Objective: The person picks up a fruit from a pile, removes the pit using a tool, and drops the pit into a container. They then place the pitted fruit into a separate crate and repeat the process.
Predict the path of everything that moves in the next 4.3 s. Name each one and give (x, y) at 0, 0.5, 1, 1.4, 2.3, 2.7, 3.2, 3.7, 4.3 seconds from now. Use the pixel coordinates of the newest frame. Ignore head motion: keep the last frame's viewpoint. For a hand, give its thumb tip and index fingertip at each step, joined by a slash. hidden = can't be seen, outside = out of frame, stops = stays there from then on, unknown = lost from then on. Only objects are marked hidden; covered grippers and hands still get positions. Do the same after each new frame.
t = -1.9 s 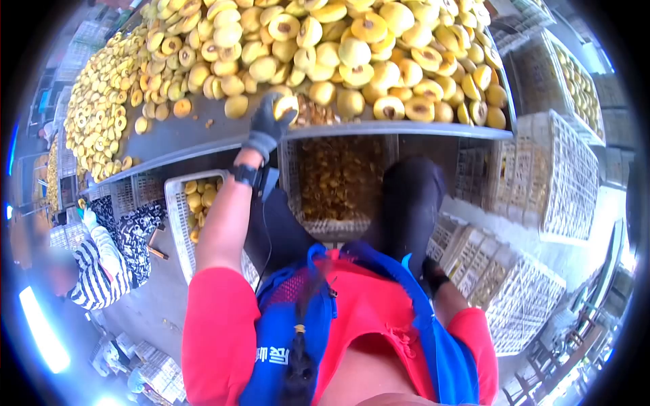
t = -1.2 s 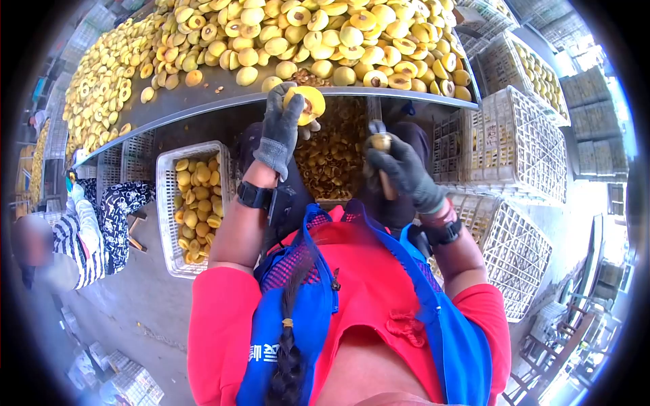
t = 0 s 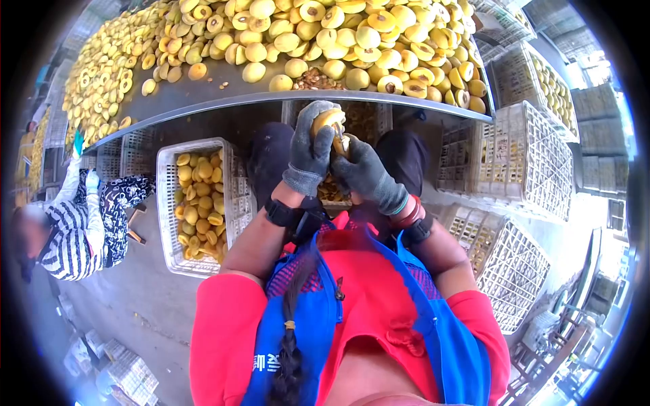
wooden-handled pitting knife: (340, 143) (335, 155) (341, 177) (325, 175) (352, 160) (353, 162) (327, 146) (343, 145) (335, 156)
yellow peach half: (328, 123) (329, 133) (346, 155) (319, 142) hidden hidden hidden hidden hidden
yellow peach half: (281, 84) (281, 84) (281, 84) (281, 84) (277, 73) (276, 69) (301, 126) (319, 143) (321, 143)
left hand: (330, 126)/(328, 107) (325, 131)/(331, 117) (340, 141)/(352, 143) (299, 118)/(325, 128) (269, 87)/(256, 80) (282, 66)/(267, 61) (273, 108)/(305, 106) (309, 131)/(315, 113) (305, 130)/(302, 123)
right hand: (329, 163)/(327, 150) (325, 168)/(324, 168) (334, 197)/(332, 194) (320, 194)/(318, 190) (340, 169)/(349, 161) (343, 171)/(353, 160) (320, 163)/(328, 146) (328, 162)/(335, 147) (323, 172)/(326, 159)

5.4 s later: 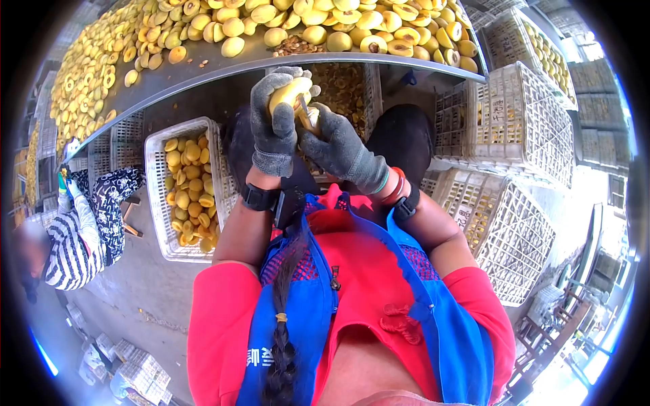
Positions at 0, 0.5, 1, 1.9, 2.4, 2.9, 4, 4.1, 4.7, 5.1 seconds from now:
wooden-handled pitting knife: (309, 118) (309, 116) (305, 123) (306, 128) (319, 126) (309, 134) (315, 120) (304, 109) stops
yellow peach half: (289, 95) (293, 93) (303, 99) (261, 91) (181, 174) hidden hidden hidden hidden hidden
yellow peach half: (233, 47) (233, 47) (233, 47) (233, 47) (233, 47) (233, 47) (240, 48) (242, 60) (277, 92) (278, 94)
left hand: (285, 110)/(288, 80) (288, 104)/(293, 78) (276, 83)/(305, 82) (224, 76)/(266, 70) (192, 172)/(176, 163) (216, 207)/(209, 211) (234, 48)/(243, 45) (224, 63)/(246, 54) (273, 97)/(276, 69) (275, 99)/(276, 73)
right hand: (303, 136)/(293, 120) (302, 140)/(294, 133) (296, 136)/(294, 130) (300, 146)/(304, 146) (311, 139)/(315, 139) (304, 147)/(309, 143) (312, 131)/(316, 130) (296, 122)/(302, 117) (292, 124)/(299, 120) (290, 124)/(289, 114)

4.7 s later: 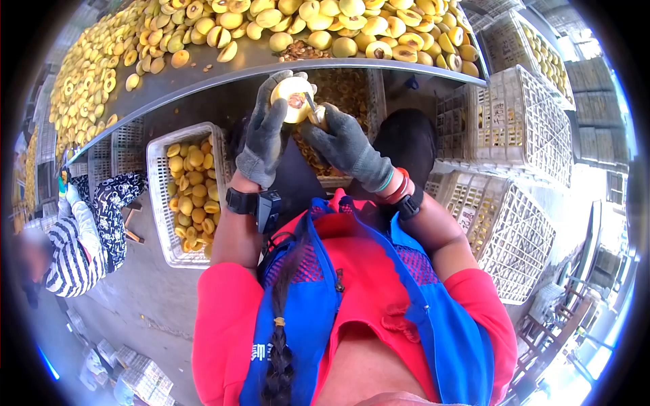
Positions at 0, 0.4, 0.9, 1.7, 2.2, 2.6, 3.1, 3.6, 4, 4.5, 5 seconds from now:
wooden-handled pitting knife: (316, 115) (315, 118) (319, 118) (313, 130) (312, 137) (309, 133) (313, 127) (297, 109) (315, 118) (313, 138) (326, 127)
yellow peach half: (292, 98) (294, 100) (293, 102) (301, 105) (234, 114) hidden hidden hidden hidden hidden hidden
yellow peach half: (227, 52) (227, 52) (227, 52) (227, 52) (227, 52) (227, 52) (238, 50) (270, 91) (301, 103) (308, 109) hidden
left hand: (290, 104)/(291, 75) (294, 106)/(292, 80) (283, 112)/(284, 78) (292, 111)/(302, 84) (219, 109)/(231, 95) (185, 105)/(170, 107) (243, 50)/(225, 46) (260, 87)/(270, 79) (287, 99)/(293, 87) (279, 96)/(305, 89) (176, 145)/(164, 148)
right hand: (306, 131)/(312, 126) (305, 131)/(303, 121) (304, 133)/(299, 124) (305, 145)/(305, 151) (302, 155)/(304, 150) (302, 148)/(307, 138) (307, 143)/(315, 136) (291, 123)/(302, 108) (307, 133)/(314, 122) (307, 161)/(308, 160) (318, 142)/(323, 130)

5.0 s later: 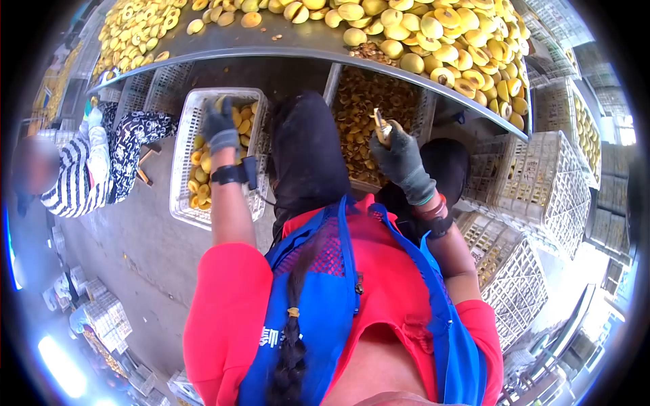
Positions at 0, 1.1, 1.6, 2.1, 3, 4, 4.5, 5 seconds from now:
wooden-handled pitting knife: (383, 130) (387, 127) (392, 104) (390, 111) (389, 124) (376, 123) (393, 99) (377, 124)
yellow peach half: (354, 38) (354, 34) (378, 81) (383, 86) (390, 102) (354, 76) (381, 89) hidden
left hand: (224, 98)/(210, 97) (353, 25)/(353, 28) (358, 64)/(382, 71) (379, 95)/(378, 70) (375, 90)/(393, 90) (318, 43)/(364, 56) (373, 86)/(382, 84) (255, 71)/(241, 64)
right hand: (372, 141)/(379, 131) (380, 138)/(387, 130) (380, 115)/(386, 105) (378, 122)/(376, 113) (378, 139)/(374, 137) (367, 145)/(374, 131) (370, 104)/(382, 91) (375, 134)/(382, 126)

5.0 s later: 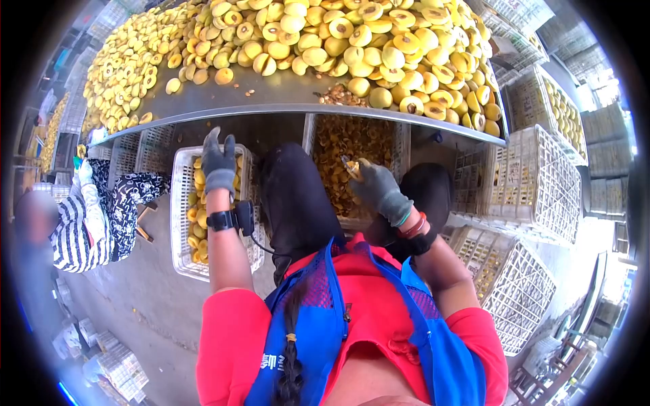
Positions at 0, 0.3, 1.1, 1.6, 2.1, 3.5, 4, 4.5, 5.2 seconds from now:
wooden-handled pitting knife: (353, 170) (352, 169) (360, 178) (360, 149) (364, 159) (355, 185) (363, 185) (365, 188) (362, 175)
yellow peach half: hidden hidden (305, 70) (333, 112) (349, 137) (349, 156) (357, 157) (361, 161) (236, 188)
left hand: (233, 135)/(220, 128) (278, 71)/(264, 53) (311, 74)/(298, 62) (312, 100)/(337, 100) (349, 143)/(344, 116) (348, 152)/(354, 137) (335, 146)/(360, 139) (341, 149)/(364, 143) (227, 189)/(227, 176)
right hand: (353, 181)/(358, 171) (349, 181)/(356, 169) (358, 192)/(362, 180) (349, 164)/(360, 149) (351, 175)/(359, 163) (350, 210)/(350, 205) (358, 204)/(358, 205) (364, 207)/(354, 207) (356, 186)/(359, 177)

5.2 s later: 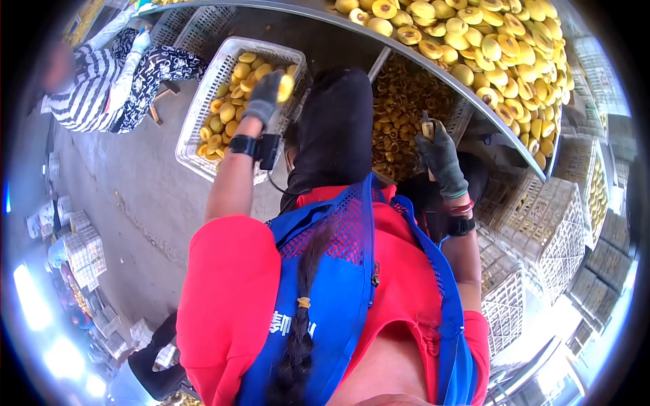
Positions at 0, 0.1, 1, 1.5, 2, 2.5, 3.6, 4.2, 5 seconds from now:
wooden-handled pitting knife: (428, 129) (425, 131) (428, 132) (437, 106) (430, 103) (430, 113) (413, 127) (418, 99) (424, 111)
yellow peach half: hidden hidden hidden (404, 23) (422, 80) (430, 88) hidden hidden hidden
yellow peach half: (366, 16) (366, 16) (366, 16) (366, 16) (366, 16) (366, 16) hidden (394, 54) (419, 90)
left hand: (275, 84)/(281, 72) (255, 104)/(249, 101) (394, 14)/(372, 4) (414, 23)/(408, 13) (425, 70)/(428, 65) (436, 78)/(437, 73) (359, 12)/(338, 8) (403, 49)/(400, 39) (429, 83)/(427, 73)
right hand: (418, 136)/(423, 130) (415, 139)/(422, 130) (418, 139)/(428, 134) (429, 112)/(440, 106) (418, 109)/(436, 105) (414, 125)/(414, 122) (403, 137)/(410, 134) (410, 110)/(422, 102) (410, 117)/(418, 114)

